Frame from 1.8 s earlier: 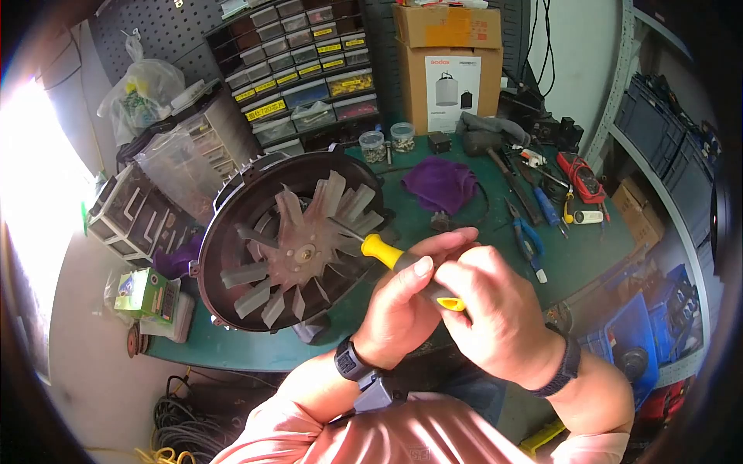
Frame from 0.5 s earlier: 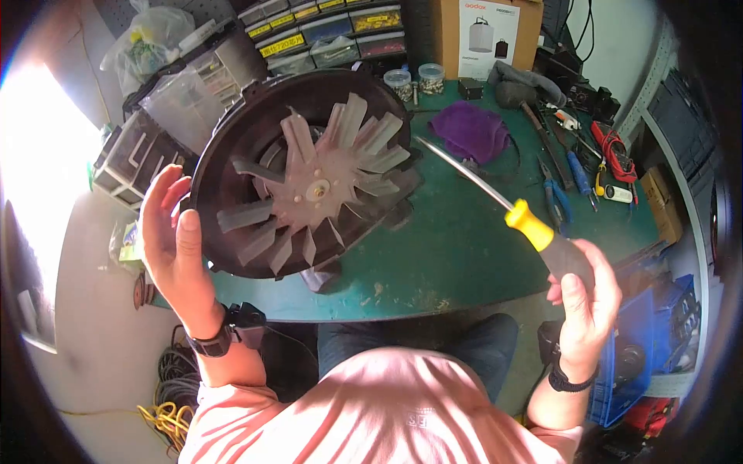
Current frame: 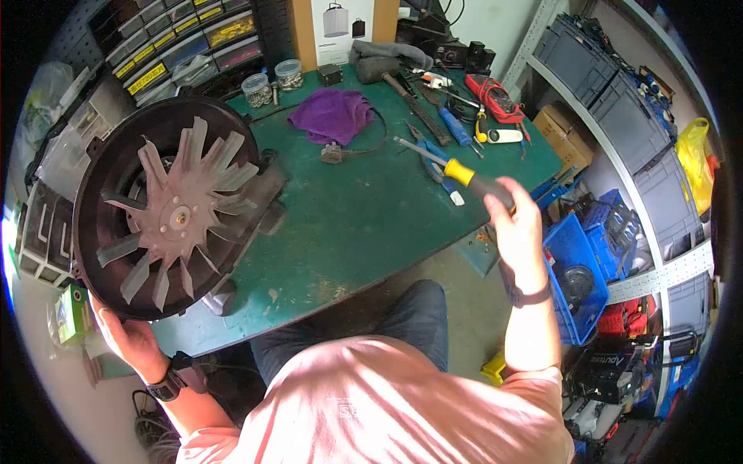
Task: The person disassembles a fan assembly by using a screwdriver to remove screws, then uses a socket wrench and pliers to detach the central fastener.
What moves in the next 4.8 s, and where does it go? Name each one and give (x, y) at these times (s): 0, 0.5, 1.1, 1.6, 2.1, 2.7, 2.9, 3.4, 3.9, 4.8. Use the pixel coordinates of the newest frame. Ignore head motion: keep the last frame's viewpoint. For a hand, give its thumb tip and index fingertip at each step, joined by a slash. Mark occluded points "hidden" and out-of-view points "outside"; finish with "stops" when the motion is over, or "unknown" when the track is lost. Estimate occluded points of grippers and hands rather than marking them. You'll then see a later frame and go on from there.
yellow and black screwdriver: (464, 175) (459, 141) (444, 146) stops
yellow and black ratchet handle: (481, 125) (481, 125) (481, 125) (484, 113) (486, 104) (533, 88) (524, 114) (438, 220) (433, 228) (402, 190)
long steel socket extension bar: (461, 99) (461, 99) (461, 99) (461, 99) (458, 96) (492, 67) (474, 75) (365, 210) (361, 242) (319, 248)
left hand: (95, 311)/(93, 273) (123, 303)/(99, 290) (124, 318)/(99, 289) (104, 326)/(102, 309) (121, 345)/(117, 336) (260, 344)/(257, 333) (323, 297)/(327, 272) (339, 228)/(343, 210) (331, 265)/(325, 263) (303, 288)/(315, 300)
right hand: (488, 198)/(496, 183) (478, 157)/(486, 150) (467, 157)/(477, 149) (482, 123)/(491, 125) (481, 114)/(486, 117) (524, 99)/(537, 98) (508, 127)/(512, 122) (423, 243)/(428, 232) (427, 241)/(427, 235) (407, 204)/(416, 194)

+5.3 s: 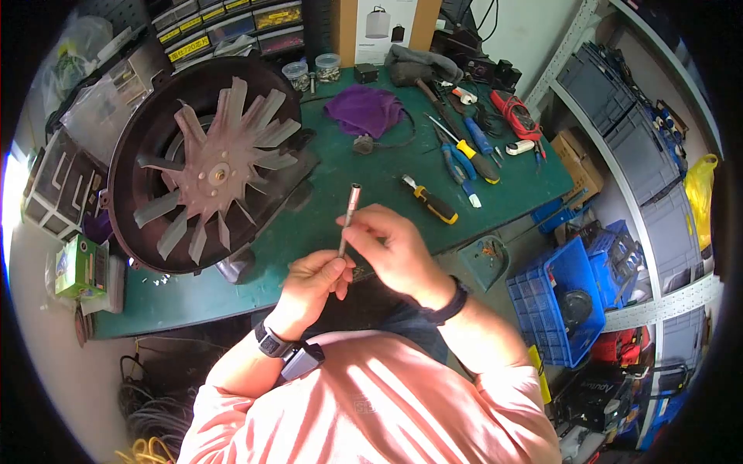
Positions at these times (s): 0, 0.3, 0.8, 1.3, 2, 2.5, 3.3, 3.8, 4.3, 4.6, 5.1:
fan assembly with black housing: (211, 168) (211, 168) (211, 168) (211, 168) (202, 169) (200, 172) (188, 167) (192, 168) (197, 167) (200, 169) (206, 167)
long steel socket extension bar: (348, 223) (335, 224) (269, 213) (262, 198) (243, 197) (246, 190) (235, 172) (232, 174) (229, 175) (229, 175) (301, 222)
left hand: (339, 260)/(350, 262) (311, 249)/(305, 225) (264, 211)/(280, 202) (228, 183)/(250, 176) (141, 227)/(121, 194) (139, 243)/(126, 197) (142, 250)/(127, 193) (143, 251)/(128, 194) (142, 249)/(127, 192) (144, 248)/(129, 193) (209, 321)/(210, 307)
right hand: (350, 232)/(343, 224) (329, 239)/(325, 229) (294, 240)/(289, 225) (284, 223)/(278, 208) (272, 216)/(272, 209) (264, 212)/(271, 209) (228, 179)/(242, 198) (224, 180)/(238, 196) (224, 182)/(247, 190) (222, 181)/(243, 191) (298, 230)/(296, 242)

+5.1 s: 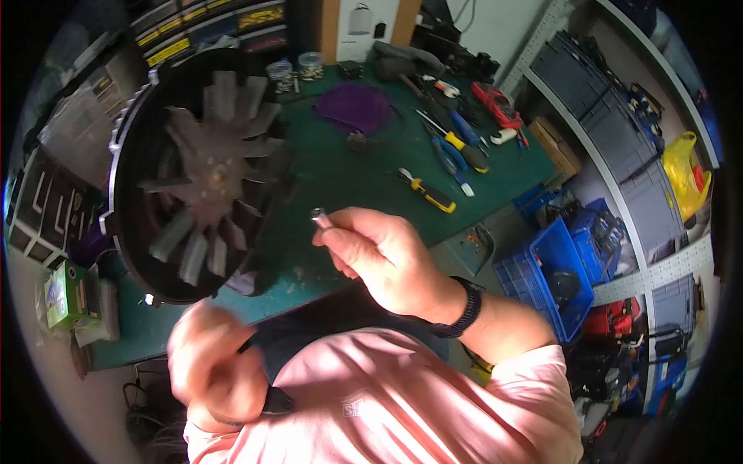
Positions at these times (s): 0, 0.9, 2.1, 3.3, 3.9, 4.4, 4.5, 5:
yellow and black ratchet handle: (428, 193) (417, 185) (434, 253) (456, 253) (461, 251) (452, 254) (450, 256) (444, 254)
long steel socket extension bar: (325, 224) (362, 245) (365, 223) (420, 254) stops
left hand: (242, 342)/(244, 327) (357, 276)/(363, 273) (359, 217)/(377, 230) (420, 261)/(413, 264) (409, 259)/(409, 261) (412, 263)/(409, 269) (413, 264)/(413, 271) (413, 261)/(410, 279)
right hand: (328, 232)/(320, 244) (426, 196)/(433, 178) (451, 241)/(426, 242) (461, 262)/(459, 246) (456, 257)/(470, 242) (450, 264)/(459, 245) (448, 266)/(457, 245) (444, 265)/(452, 243)

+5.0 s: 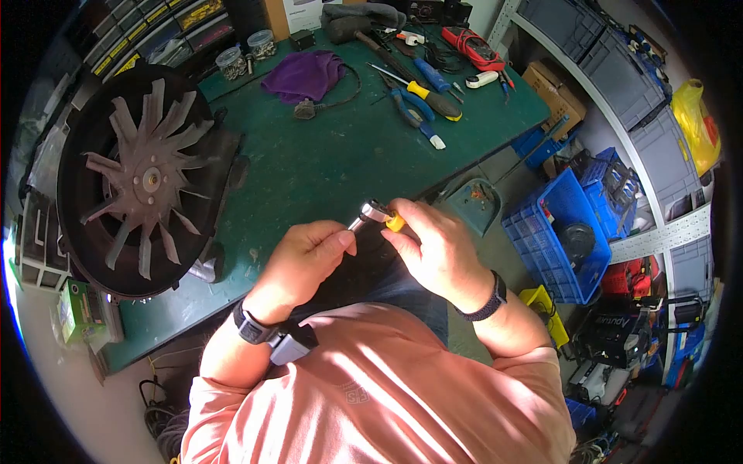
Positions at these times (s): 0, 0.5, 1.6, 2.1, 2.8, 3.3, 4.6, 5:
yellow and black ratchet handle: (395, 222) (390, 215) (382, 219) (428, 175) (492, 129) (500, 104) (450, 68) (450, 68)
long steel socket extension bar: (353, 227) (348, 213) (346, 213) (356, 178) (498, 66) (506, 55) (436, 43) (436, 43)
small steel socket: (459, 87) (459, 87) (459, 87) (459, 87) (459, 87) (459, 87) (459, 87) (404, 92)
left hand: (348, 234)/(352, 254) (349, 223)/(336, 218) (346, 219)/(337, 220) (317, 240)/(296, 188) (277, 251)/(274, 244) (276, 255)/(272, 248) (283, 253)/(271, 242) (286, 256)/(271, 245)
right hand: (390, 234)/(394, 208) (382, 229)/(390, 205) (376, 234)/(386, 212) (422, 184)/(428, 170) (500, 108)/(488, 110) (511, 89)/(503, 90) (468, 85)/(467, 87) (464, 86)/(467, 88)

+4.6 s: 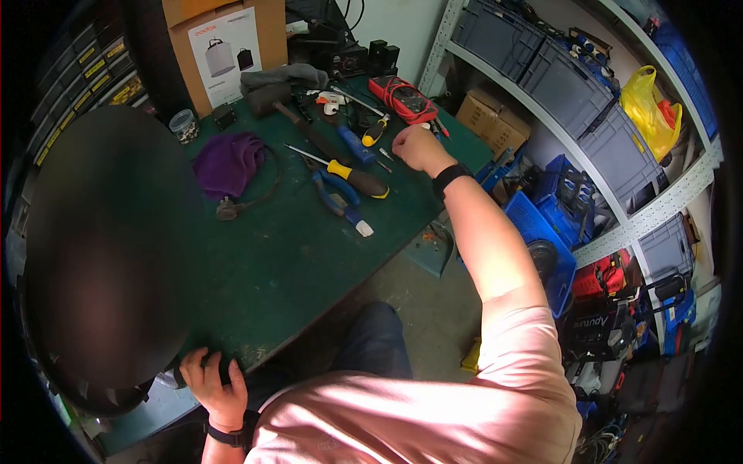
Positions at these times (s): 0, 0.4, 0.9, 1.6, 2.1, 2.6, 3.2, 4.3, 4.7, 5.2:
small steel socket: (387, 154) (315, 191) (146, 302) (103, 320) (102, 317) (168, 293) (394, 158) (385, 157) stops
left hand: (230, 365)/(217, 356) (233, 368)/(217, 360) (151, 455)/(138, 451) (96, 394)/(72, 372) (98, 397)/(74, 372) (87, 402)/(59, 379) unknown
right hand: (395, 149)/(395, 151) (391, 153)/(395, 152) (151, 307)/(155, 299) (107, 325)/(107, 319) (104, 324)/(109, 319) (172, 304)/(185, 296) (401, 162)/(403, 162) (411, 191)/(412, 189) (405, 187)/(403, 186) (401, 187)/(401, 186)

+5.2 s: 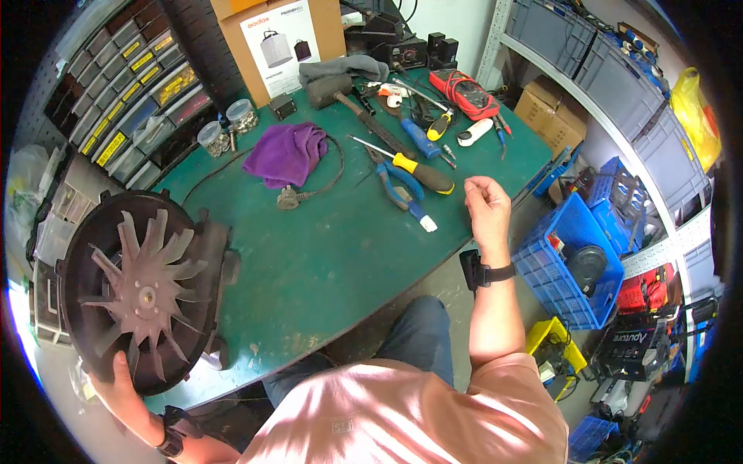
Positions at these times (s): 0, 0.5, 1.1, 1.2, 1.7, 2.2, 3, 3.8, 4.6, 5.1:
fan assembly with black housing: (144, 292) (142, 291) (140, 294) (142, 293) (146, 289) (146, 290) (141, 295) (121, 309) (113, 315) (81, 362)
blue needle-nose pliers: (395, 179) (395, 179) (395, 179) (395, 179) (383, 177) (391, 184) (275, 309) (229, 338) (241, 317) (251, 322)
left hand: (112, 351)/(89, 346) (108, 353)/(89, 342) (110, 350)/(92, 336) (111, 350)/(91, 338) (108, 347)/(90, 346) (106, 347)/(89, 340) (103, 348)/(74, 332) (122, 361)/(101, 354) (119, 356)/(100, 352) (105, 386)/(73, 374)
right hand: (466, 184)/(466, 183) (438, 198)/(442, 191) (391, 199)/(402, 173) (391, 201)/(402, 175) (388, 196)/(400, 172) (393, 189)/(395, 190) (289, 347)/(274, 329) (241, 367)/(242, 361) (254, 349)/(248, 333) (259, 358)/(249, 336)

